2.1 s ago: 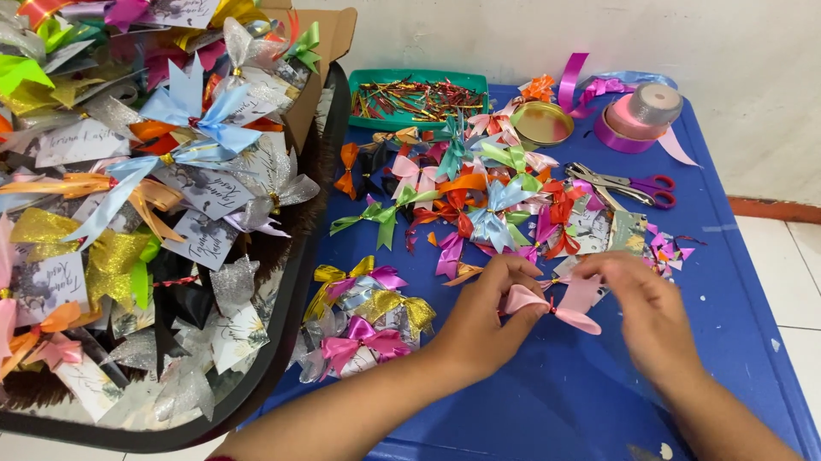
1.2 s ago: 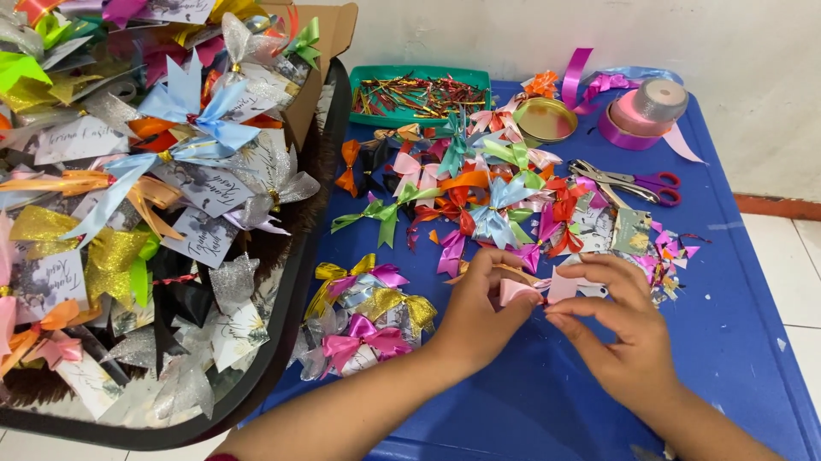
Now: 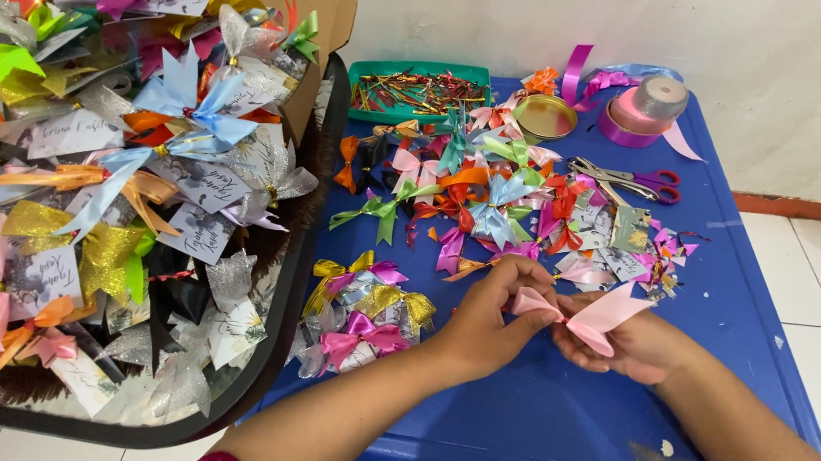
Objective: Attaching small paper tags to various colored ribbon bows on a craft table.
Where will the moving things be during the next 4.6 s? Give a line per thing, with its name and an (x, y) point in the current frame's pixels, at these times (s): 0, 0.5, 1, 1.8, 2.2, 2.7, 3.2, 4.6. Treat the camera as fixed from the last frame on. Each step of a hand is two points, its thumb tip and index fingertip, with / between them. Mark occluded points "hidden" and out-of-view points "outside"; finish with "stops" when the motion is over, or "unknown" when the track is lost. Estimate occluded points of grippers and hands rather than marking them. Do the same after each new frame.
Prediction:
left hand: (553, 313)/(548, 283) (553, 319)/(553, 288) (546, 309)/(544, 284) (558, 317)/(557, 319) (562, 325)/(560, 329) (567, 332)/(567, 335) (554, 311)/(553, 317) (555, 320)/(556, 330)
right hand: (562, 296)/(559, 331) (571, 309)/(563, 316) (567, 309)/(561, 308) (565, 304)/(562, 310) (573, 302)/(571, 312) (583, 302)/(580, 312) (563, 303)/(568, 297) (573, 293)/(571, 289)

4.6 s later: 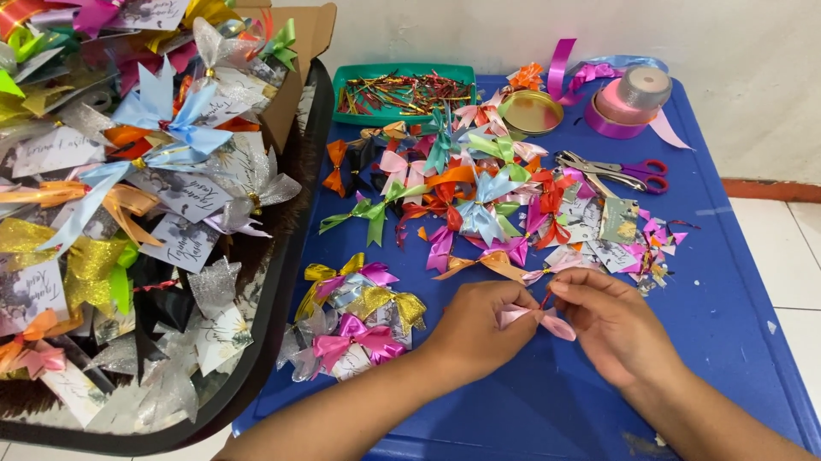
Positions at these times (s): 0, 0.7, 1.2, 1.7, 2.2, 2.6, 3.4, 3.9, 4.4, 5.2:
light pink ribbon bow with red tie: (539, 315) (528, 293) (511, 271) (511, 271) (511, 270) (511, 271) (512, 272) (518, 278) (529, 294) (533, 298)
small printed paper tag: (613, 256) (613, 256) (613, 256) (613, 251) (613, 221) (624, 204) (616, 208) (580, 234) (565, 247) (553, 261)
left hand: (538, 313)/(539, 322) (527, 294)/(530, 295) (505, 266)/(504, 270) (508, 267)/(507, 272) (508, 267)/(505, 272) (508, 267)/(506, 271) (509, 268)/(506, 275) (518, 277)/(508, 281) (533, 295)/(530, 291) (535, 295)/(534, 293)
right hand: (558, 286)/(556, 282) (615, 236)/(608, 227) (630, 262)/(630, 252) (608, 265)/(623, 237) (646, 226)/(638, 231) (651, 212)/(647, 231) (638, 216)/(636, 217) (596, 248)/(613, 219) (581, 256)/(571, 251) (547, 278)/(554, 273)

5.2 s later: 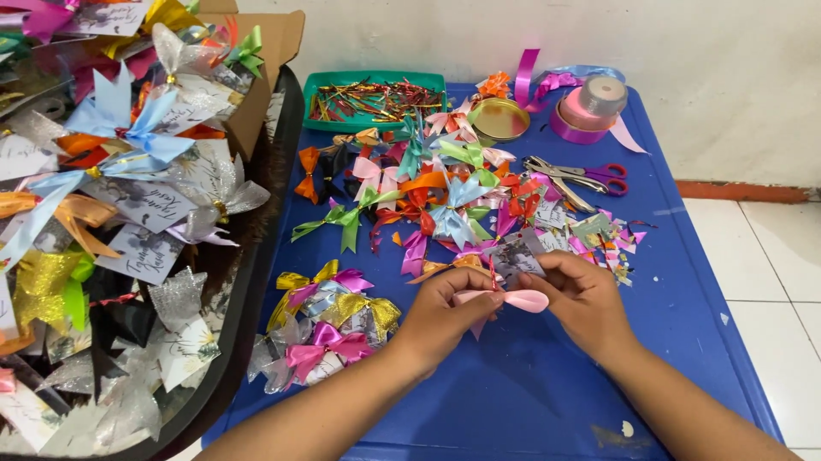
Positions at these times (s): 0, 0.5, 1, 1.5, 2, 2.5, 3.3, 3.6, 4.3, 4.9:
light pink ribbon bow with red tie: (502, 298) (504, 303) (500, 301) (498, 299) (497, 298) (489, 276) (482, 282) (489, 289) (500, 289) (503, 291)
small printed paper tag: (517, 262) (514, 270) (513, 269) (513, 269) (511, 268) (505, 267) (494, 271) (484, 316) stops
left hand: (503, 296)/(503, 294) (504, 303)/(504, 300) (499, 301)/(501, 297) (497, 300)/(499, 293) (496, 296)/(497, 291) (486, 279)/(471, 262) (480, 275)/(468, 271) (490, 283)/(481, 279) (491, 303)/(499, 277) (497, 295)/(503, 284)
right hand: (515, 279)/(522, 274) (510, 287)/(513, 282) (514, 286)/(514, 281) (514, 283)/(515, 278) (514, 282)/(515, 276) (512, 291)/(505, 285) (532, 277)/(513, 260) (499, 302)/(503, 282) (512, 292)/(506, 278) (509, 293)/(506, 284)

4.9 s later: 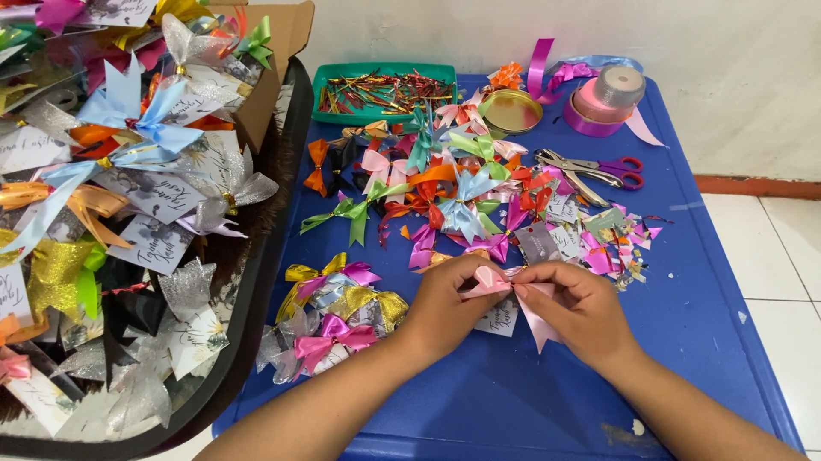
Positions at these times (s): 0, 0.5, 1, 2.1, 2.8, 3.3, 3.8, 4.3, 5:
light pink ribbon bow with red tie: (512, 287) (519, 301) (525, 316) (507, 284) (504, 283) (509, 285) (514, 286) (512, 291) (514, 282)
left hand: (506, 291)/(513, 280) (505, 296)/(519, 290) (511, 311)/(524, 305) (505, 290)/(494, 278) (498, 294)/(496, 276) (508, 294)/(503, 277) (511, 295)/(511, 284) (510, 314)/(517, 280) (503, 285)/(507, 278)

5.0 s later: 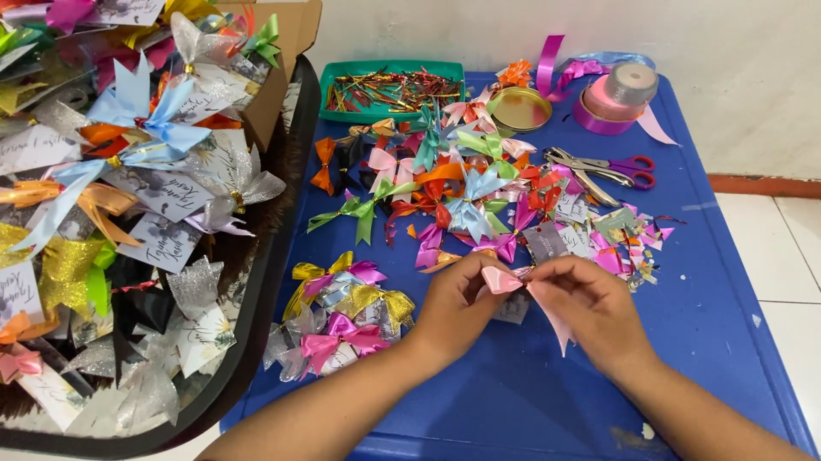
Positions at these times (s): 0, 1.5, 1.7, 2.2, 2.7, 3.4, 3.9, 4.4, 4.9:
light pink ribbon bow with red tie: (523, 283) (524, 293) (524, 292) (516, 279) (511, 259) (556, 216) (414, 269) (337, 299) (337, 299)
small printed paper tag: (512, 309) (509, 318) (508, 319) (509, 305) (516, 286) (545, 242) (436, 292) (350, 324) (350, 324)
left hand: (513, 286)/(516, 279) (515, 288)/(513, 283) (515, 291)/(511, 287) (506, 280)/(506, 273) (503, 271)/(500, 260) (511, 293)/(510, 270) (544, 445)/(545, 442) (541, 441)/(532, 446) (518, 359)/(515, 325)
right hand: (532, 281)/(530, 275) (528, 302)/(526, 290) (526, 299)/(526, 290) (528, 291)/(529, 275) (541, 273)/(542, 266) (565, 257)/(560, 251) (448, 300)/(443, 291) (406, 285)/(417, 253) (519, 268)/(531, 216)

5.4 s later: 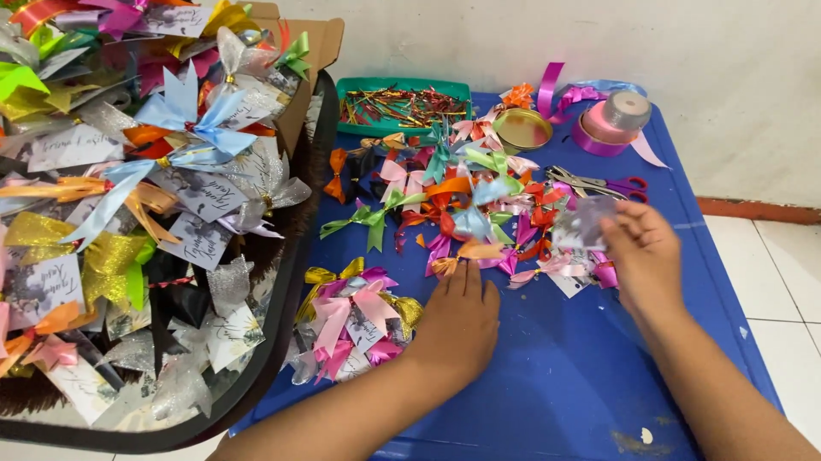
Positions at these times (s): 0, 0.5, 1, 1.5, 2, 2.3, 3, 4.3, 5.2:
gray-purple paper tags: (585, 223) (644, 207) (682, 188) (642, 205) (613, 232) (595, 249) stops
light pink ribbon bow with gold tie: (402, 182) (402, 182) (402, 182) (402, 182) (402, 182) (402, 182) (402, 182) (536, 308) (561, 273)
red-orange ribbon bow: (449, 316) (432, 311) (449, 309) (448, 309) (455, 315) (454, 320) (443, 326) hidden hidden
peach ribbon bow: (462, 256) (464, 256) (470, 255) (470, 255) (470, 255) (477, 267) stops
left hand: (494, 320)/(488, 283) (511, 340)/(507, 297) (524, 356)/(522, 318) (527, 359)/(527, 323) (534, 368)/(535, 332) (534, 372)/(534, 335) (516, 349)/(518, 319) (526, 296)/(529, 295) (535, 316)/(531, 320)
right hand: (603, 223)/(612, 206) (666, 197)/(680, 193) (717, 190)/(736, 195) (655, 201)/(666, 193) (522, 280)/(512, 263) (519, 288)/(509, 277) (431, 191)/(427, 198) (539, 313)/(538, 290) (575, 279)/(580, 270)

